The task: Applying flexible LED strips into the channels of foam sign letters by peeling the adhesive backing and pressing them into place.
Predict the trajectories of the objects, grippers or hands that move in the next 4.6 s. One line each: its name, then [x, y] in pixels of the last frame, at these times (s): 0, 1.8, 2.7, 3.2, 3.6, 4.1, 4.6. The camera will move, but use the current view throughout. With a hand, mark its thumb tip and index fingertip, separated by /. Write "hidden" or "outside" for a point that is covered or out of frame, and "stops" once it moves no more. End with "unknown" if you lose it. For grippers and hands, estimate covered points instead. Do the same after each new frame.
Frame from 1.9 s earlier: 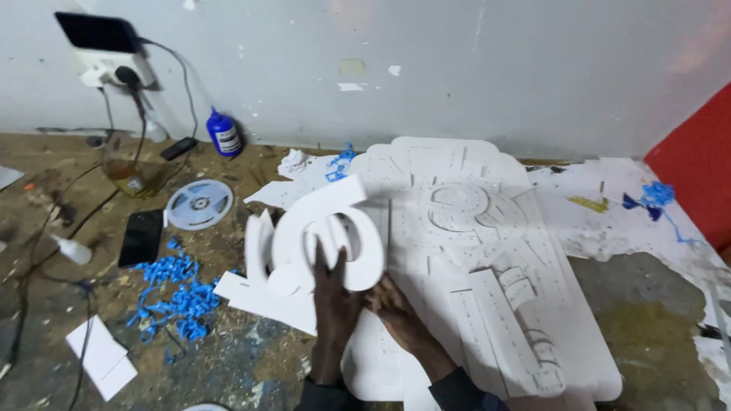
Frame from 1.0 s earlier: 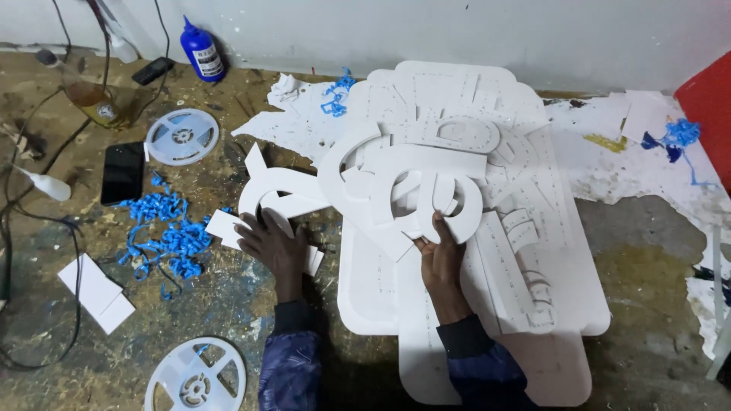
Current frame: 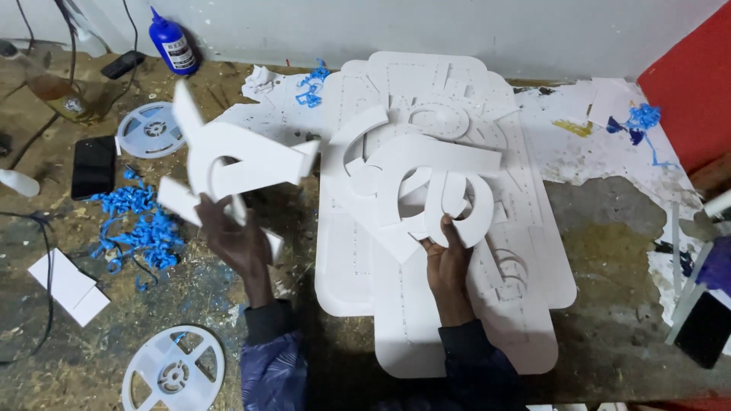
bunch of curved white foam letters: [425, 183] [581, 219] [622, 243] [632, 238] [636, 240] [625, 229] [623, 226]
bunch of pointed white foam letters and strips: [231, 166] [615, 241] [650, 260] [650, 259] [658, 261] [645, 246] [640, 242]
left hand: [254, 211]/[236, 199] [623, 322]/[608, 292] [592, 337]/[591, 312] [575, 326]/[585, 297] [581, 306]/[603, 270] [575, 272]/[592, 239] [570, 262]/[572, 238]
right hand: [444, 213]/[456, 197] [606, 275]/[609, 262] [599, 299]/[596, 284] [599, 304]/[594, 291] [669, 317]/[663, 307] [649, 292]/[671, 283] [631, 288]/[671, 282]

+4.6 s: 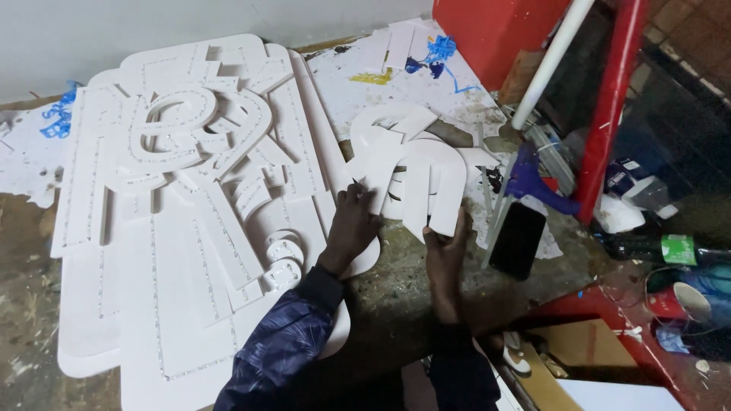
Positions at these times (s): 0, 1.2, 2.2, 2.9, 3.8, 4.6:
bunch of pointed white foam letters and strips: [425, 177] [417, 171] [407, 181] [407, 181] [399, 124] [376, 85]
small foam disc with LEDs: [282, 275] [282, 275] [302, 248] [293, 238] [265, 228] [265, 228]
left hand: [378, 220]/[376, 194] [382, 189]/[361, 158] [305, 270]/[309, 223] [297, 231]/[291, 202] [374, 159]/[360, 147] [353, 139]/[339, 126]
right hand: [427, 228]/[464, 208] [415, 230]/[447, 204] [305, 274]/[317, 236] [324, 260]/[320, 244] [470, 192]/[463, 183] [391, 215]/[396, 197]

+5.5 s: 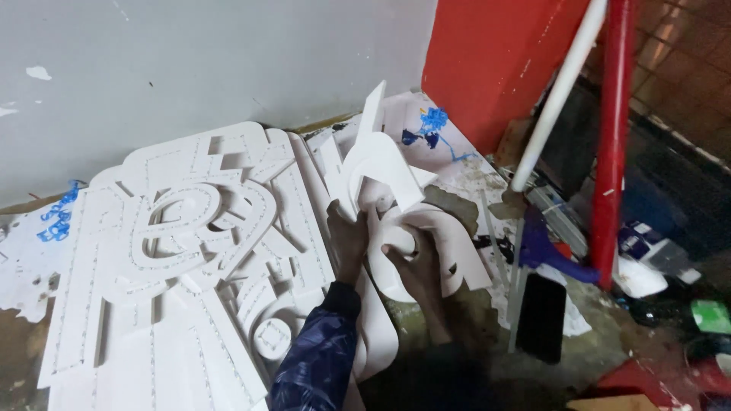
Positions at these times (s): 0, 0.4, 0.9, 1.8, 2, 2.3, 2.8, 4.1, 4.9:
bunch of pointed white foam letters and strips: [375, 166] [407, 221] stops
small plain white foam disc: [396, 242] [408, 296] [345, 333] outside outside outside outside hidden hidden
left hand: [362, 210]/[336, 203] [391, 233]/[373, 213] [355, 324]/[363, 305] outside outside outside outside outside outside
right hand: [379, 245]/[400, 225] [387, 304]/[415, 271] [334, 355]/[357, 304] outside outside outside outside outside outside

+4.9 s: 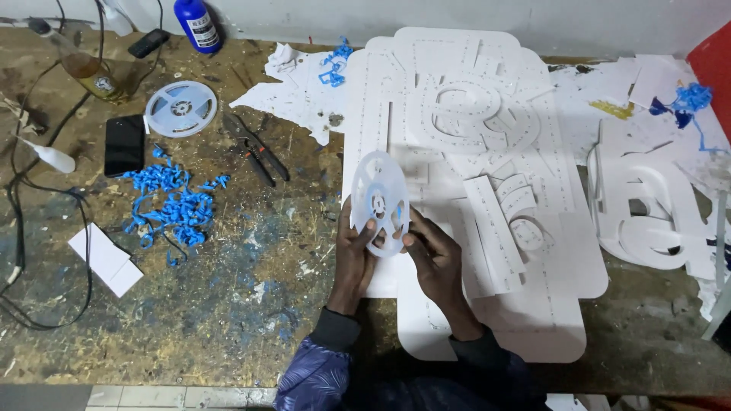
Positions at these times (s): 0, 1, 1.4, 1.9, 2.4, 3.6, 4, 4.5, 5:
white plastic LED strip reel: [379, 204] [399, 235] [398, 235] [402, 235] [423, 249] [364, 223] [302, 212] [353, 211] [281, 216]
LED strip with blue backing: [379, 205] [400, 239] [393, 236] [404, 247] [441, 231] [398, 232] [403, 216] [401, 237] [423, 214]
left hand: [376, 218]/[353, 191] [409, 253]/[408, 249] [395, 245]/[396, 253] [410, 256]/[407, 265] [408, 273]/[404, 260] [359, 229]/[332, 215] [308, 220]/[284, 215] [354, 216]/[336, 213] [287, 218]/[281, 218]
right hand: [408, 238]/[407, 207] [407, 253]/[403, 236] [421, 246]/[414, 227] [414, 236]/[406, 231] [445, 228]/[440, 228] [418, 243]/[417, 209] [481, 216]/[471, 212] [397, 250]/[398, 222] [508, 210]/[502, 207]

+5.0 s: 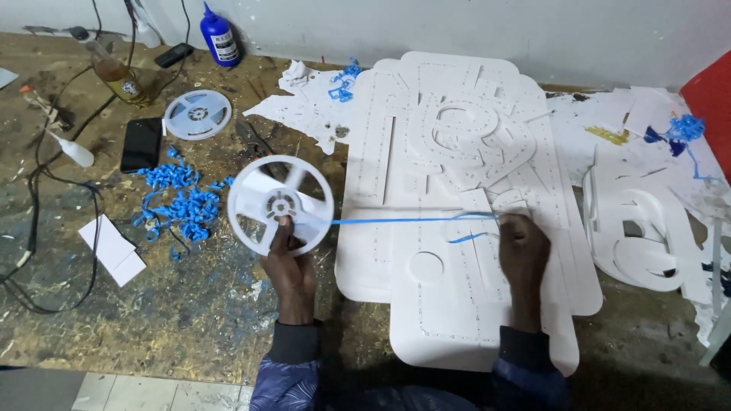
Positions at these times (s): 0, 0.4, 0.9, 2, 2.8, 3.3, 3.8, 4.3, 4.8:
white plastic LED strip reel: [281, 207] [327, 216] [347, 215] [350, 216] [353, 211] [322, 201] [355, 214] [343, 203] [310, 197]
LED strip with blue backing: [417, 219] [448, 223] [447, 229] [447, 224] [442, 226] [424, 245] [440, 235] [443, 233] [446, 231]
left hand: [287, 213]/[282, 214] [327, 218]/[321, 217] [347, 225]/[338, 220] [344, 220]/[313, 215] [357, 223]/[330, 210] [328, 211]/[305, 203] [352, 221]/[339, 219] [350, 215]/[330, 202] [314, 210]/[285, 202]
right hand: [500, 221]/[495, 218] [458, 244]/[442, 232] [392, 258]/[383, 257] [420, 234]/[414, 240] [396, 247]/[393, 256] [447, 230]/[451, 200] [408, 242]/[401, 230] [411, 245]/[425, 199] [448, 234]/[437, 225]

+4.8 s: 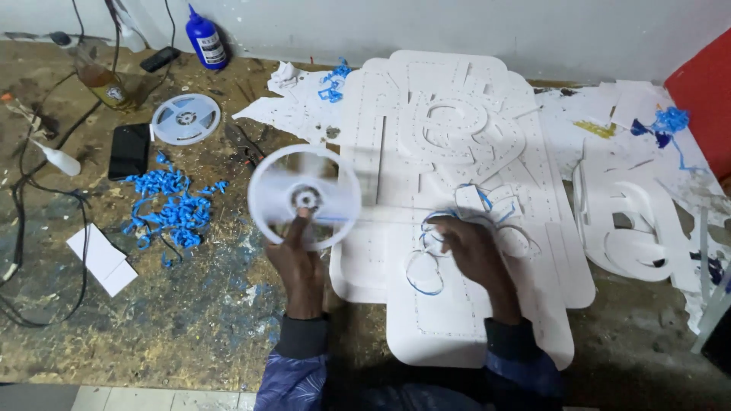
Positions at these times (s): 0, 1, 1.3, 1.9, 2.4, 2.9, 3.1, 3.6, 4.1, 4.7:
white plastic LED strip reel: [304, 198] [344, 208] [275, 200] [321, 212] [109, 161] stops
LED strip with blue backing: [440, 228] [439, 224] [443, 236] [435, 238] [429, 241] [434, 231] [434, 246] [432, 267] [470, 248] [435, 245]
left hand: [309, 210]/[279, 203] [337, 213]/[306, 207] [275, 211]/[245, 206] [311, 232]/[302, 222] [418, 270]/[407, 234] [301, 229]/[295, 226] [249, 228]/[253, 232] [349, 307]/[351, 262] [487, 233]/[489, 221] [419, 218]/[416, 214]
right hand: [442, 231]/[431, 222] [407, 243]/[404, 248] [474, 217]/[476, 220] [456, 225]/[452, 230] [435, 235]/[424, 239] [558, 217]/[560, 219] [581, 223]/[578, 222] [543, 233]/[545, 223] [522, 252]/[529, 242] [444, 242]/[450, 223]

